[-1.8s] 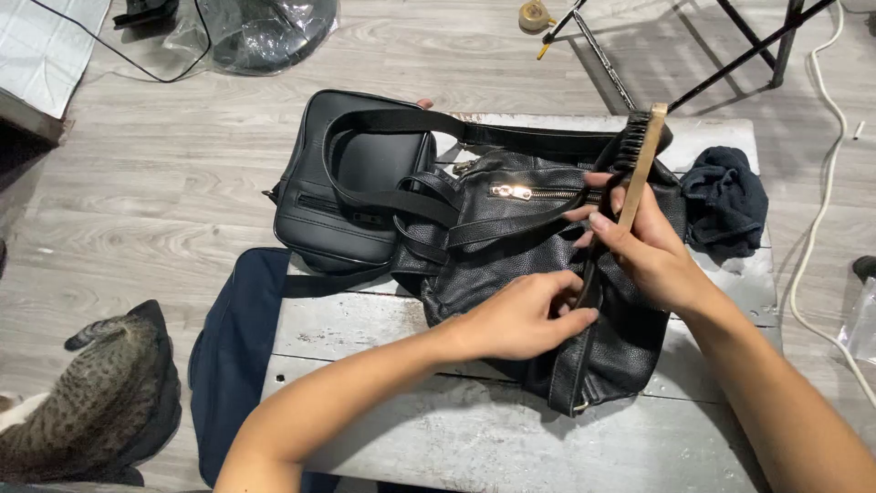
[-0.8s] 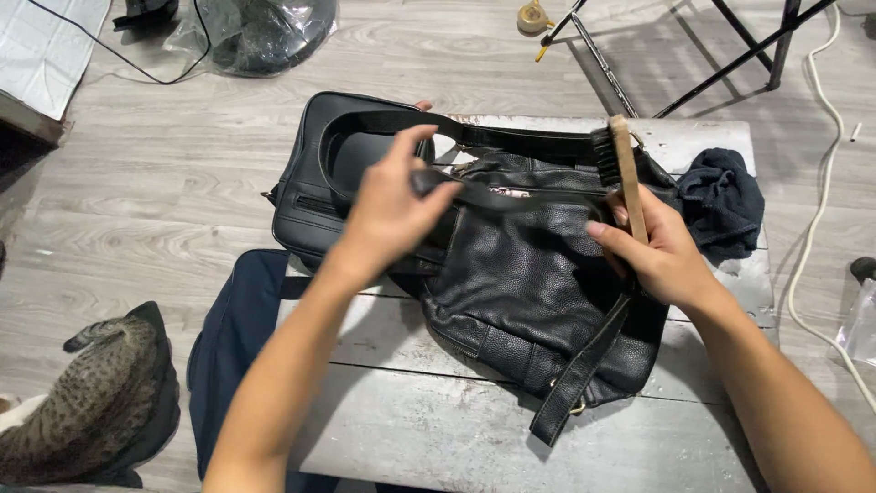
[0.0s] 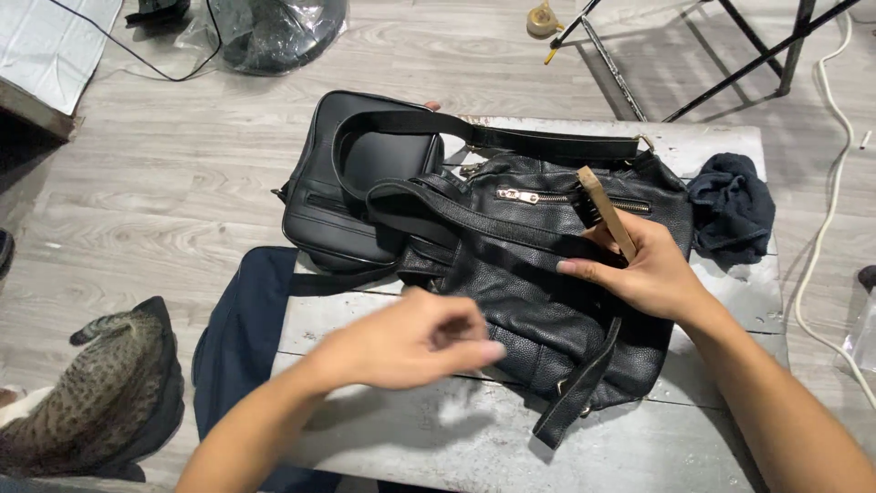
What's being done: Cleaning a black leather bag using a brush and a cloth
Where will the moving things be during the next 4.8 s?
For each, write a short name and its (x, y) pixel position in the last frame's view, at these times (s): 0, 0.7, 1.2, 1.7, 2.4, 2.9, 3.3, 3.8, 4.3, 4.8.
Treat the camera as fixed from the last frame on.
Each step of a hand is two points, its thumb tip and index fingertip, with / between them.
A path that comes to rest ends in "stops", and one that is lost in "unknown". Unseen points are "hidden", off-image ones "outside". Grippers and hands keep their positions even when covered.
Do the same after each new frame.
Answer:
wooden brush with black bristles: (605, 215) (567, 233) (547, 250) (574, 222) (588, 209) (543, 253) (548, 243) (553, 241) (587, 211) (567, 215)
dark navy cloth: (731, 208) (731, 208) (731, 208) (731, 208) (731, 208) (731, 208) (731, 208) (731, 208) (731, 208) (721, 178)
left hand: (492, 356)/(478, 353) (492, 216)/(505, 219) (481, 208)/(506, 205) (458, 203)/(480, 199) (513, 220)/(534, 211) (508, 211)/(538, 208) (502, 216)/(532, 216) (505, 219)/(527, 232) (514, 223)/(532, 221) (501, 216)/(529, 212)
right hand: (568, 269)/(585, 252) (577, 257)/(596, 251) (558, 264)/(582, 265) (564, 267)/(578, 275) (562, 268)/(587, 253) (564, 265)/(586, 272) (575, 257)/(597, 267) (574, 254)/(599, 258) (607, 222)/(637, 242) (709, 184)/(756, 172)

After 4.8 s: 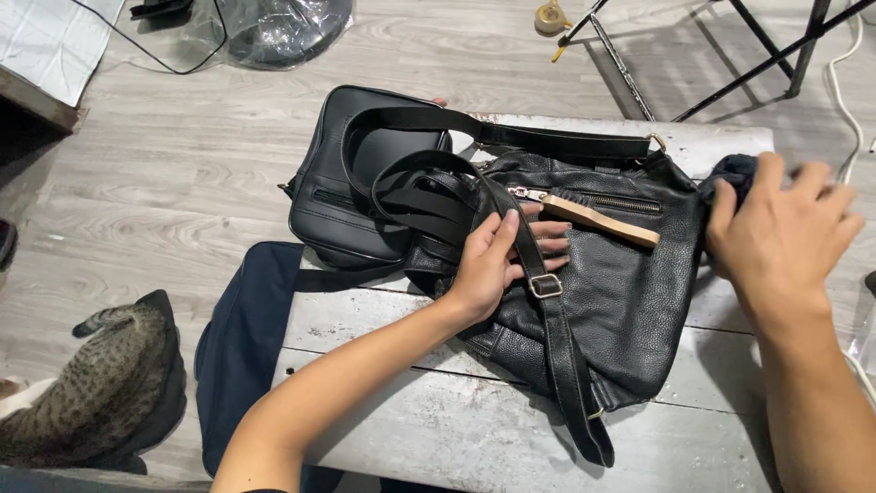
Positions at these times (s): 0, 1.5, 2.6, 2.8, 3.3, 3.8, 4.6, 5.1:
dark navy cloth: (735, 181) (544, 242) (574, 273) (583, 221) (591, 249) (558, 288) (601, 232) (612, 240)
left hand: (513, 215)/(540, 212) (537, 265)/(559, 238) (574, 314)/(578, 212) (569, 315)/(583, 233) (560, 254)/(564, 205) (550, 292)/(585, 222) (559, 295)/(580, 234) (539, 230)/(553, 203)
right hand: (721, 186)/(769, 175) (550, 272)/(540, 234) (578, 301)/(559, 270) (594, 236)/(580, 209) (602, 265)/(597, 236) (568, 312)/(550, 301) (604, 234)/(604, 215) (614, 250)/(639, 191)

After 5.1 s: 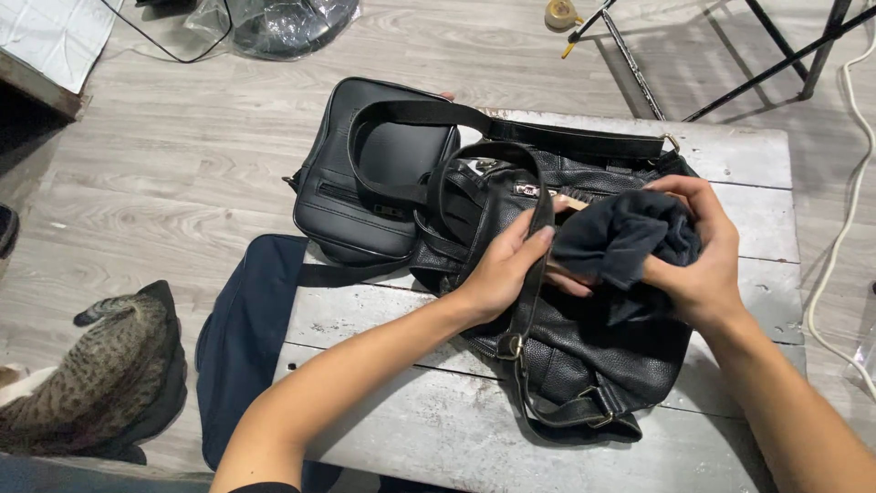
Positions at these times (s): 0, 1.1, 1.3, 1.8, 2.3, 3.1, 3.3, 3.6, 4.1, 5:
dark navy cloth: (627, 244) (615, 254) (584, 289) (644, 235) (578, 299) (594, 273) (575, 292) (612, 258) (652, 230) (584, 298)
left hand: (548, 230)/(563, 202) (557, 286)/(587, 237) (557, 287)/(588, 230) (559, 287)/(581, 220) (567, 237)/(600, 225) (551, 296)/(589, 241) (562, 300)/(601, 221) (560, 296)/(587, 231) (564, 298)/(589, 232) (549, 292)/(596, 249)
right hand: (626, 252)/(654, 192) (615, 252)/(612, 223) (583, 301)/(570, 274) (652, 232)/(660, 207) (573, 312)/(561, 287) (596, 280)/(588, 247) (572, 296)/(563, 273) (614, 258)/(617, 229) (649, 230)/(657, 204) (580, 300)/(577, 280)

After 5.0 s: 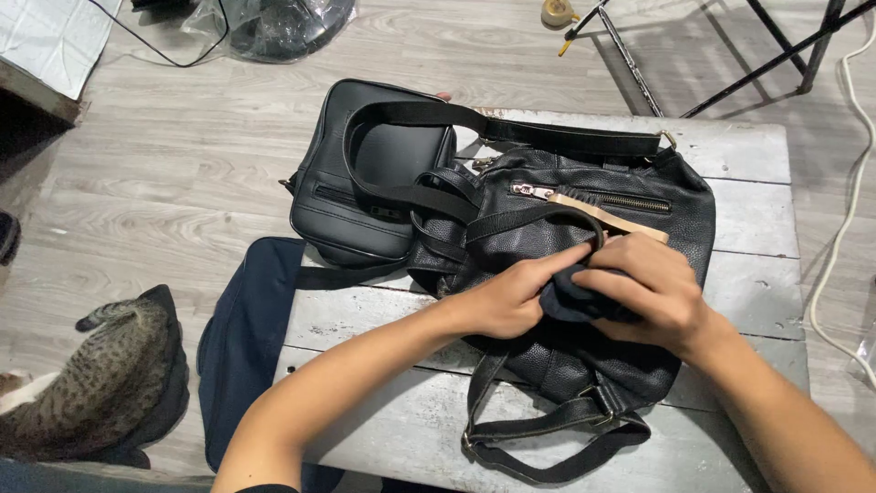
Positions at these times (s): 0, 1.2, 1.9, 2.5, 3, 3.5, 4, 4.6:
dark navy cloth: (580, 297) (598, 286) (597, 282) (591, 285) (594, 274) (598, 270) (592, 272) (645, 233)
left hand: (546, 291)/(592, 247) (576, 274)/(588, 217) (557, 282)/(594, 256) (562, 291)/(597, 235) (576, 291)/(567, 314) (586, 301)/(539, 336) (582, 297)/(559, 317) (522, 208)/(553, 231)
right hand: (577, 298)/(573, 279) (606, 299)/(598, 260) (588, 289)/(592, 259) (578, 291)/(576, 264) (577, 282)/(581, 248) (581, 281)/(583, 248) (581, 277)/(577, 251) (644, 226)/(663, 203)

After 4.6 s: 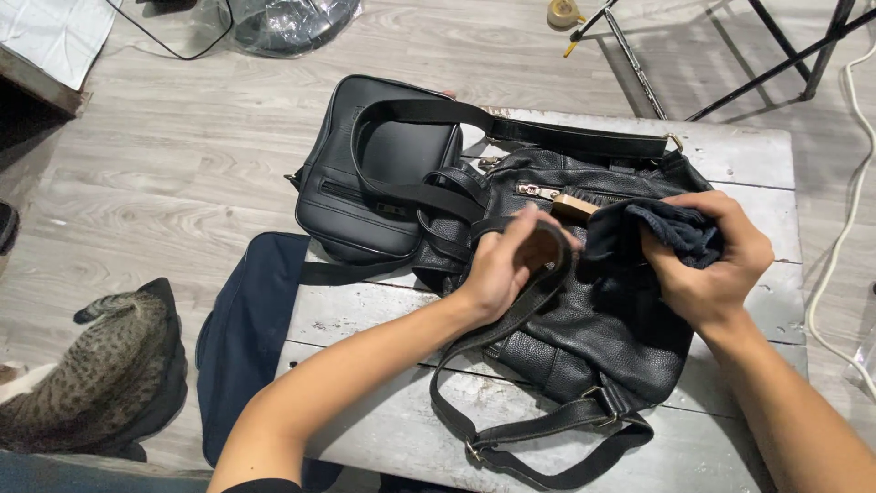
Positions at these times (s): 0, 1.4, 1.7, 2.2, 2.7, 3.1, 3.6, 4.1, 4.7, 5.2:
wooden brush with black bristles: (578, 207) (578, 207) (578, 207) (578, 207) (578, 207) (578, 207) (603, 215) (605, 214) (635, 264) (662, 235)
dark navy cloth: (654, 236) (527, 255) (493, 249) (724, 202) (744, 253) (771, 251) stops
left hand: (532, 208)/(562, 232) (570, 278)/(569, 287) (567, 288)/(571, 290) (448, 154)/(489, 194) (362, 204)/(355, 232) (559, 472)/(536, 404) (520, 419)/(545, 394) (515, 390)/(472, 379) (599, 259)/(576, 244) (543, 186)/(558, 188)
right hand: (653, 228)/(672, 206) (557, 267)/(529, 244) (509, 256)/(482, 221) (741, 198)/(749, 160) (732, 222)/(772, 214) (612, 251)/(633, 225) (618, 233)/(628, 215) (626, 231)/(634, 218) (597, 316)/(638, 317) (590, 273)/(647, 286)

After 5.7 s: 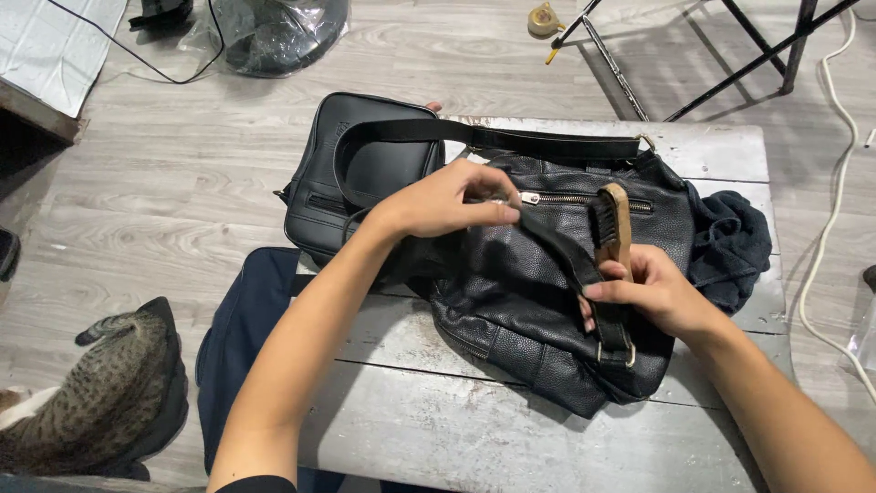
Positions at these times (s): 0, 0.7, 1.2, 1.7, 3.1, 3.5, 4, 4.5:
wooden brush with black bristles: (620, 236) (600, 216) (541, 236) (588, 302) (522, 200) (627, 337) (581, 212) (592, 234)
dark navy cloth: (730, 248) (730, 248) (730, 248) (730, 248) (730, 248) (730, 248) (730, 248) (705, 237)
left hand: (517, 215)/(519, 210) (517, 187)/(520, 173) (512, 186)/(523, 183) (509, 181)/(520, 176) (502, 180)/(513, 172) (507, 183)/(520, 180) (505, 180)/(518, 178) (505, 183)/(518, 186)
right hand: (571, 294)/(615, 281) (603, 241)/(607, 236) (572, 240)/(535, 215) (630, 293)/(579, 287) (550, 203)/(528, 183) (670, 344)/(622, 315) (609, 245)/(592, 197) (686, 238)/(714, 194)

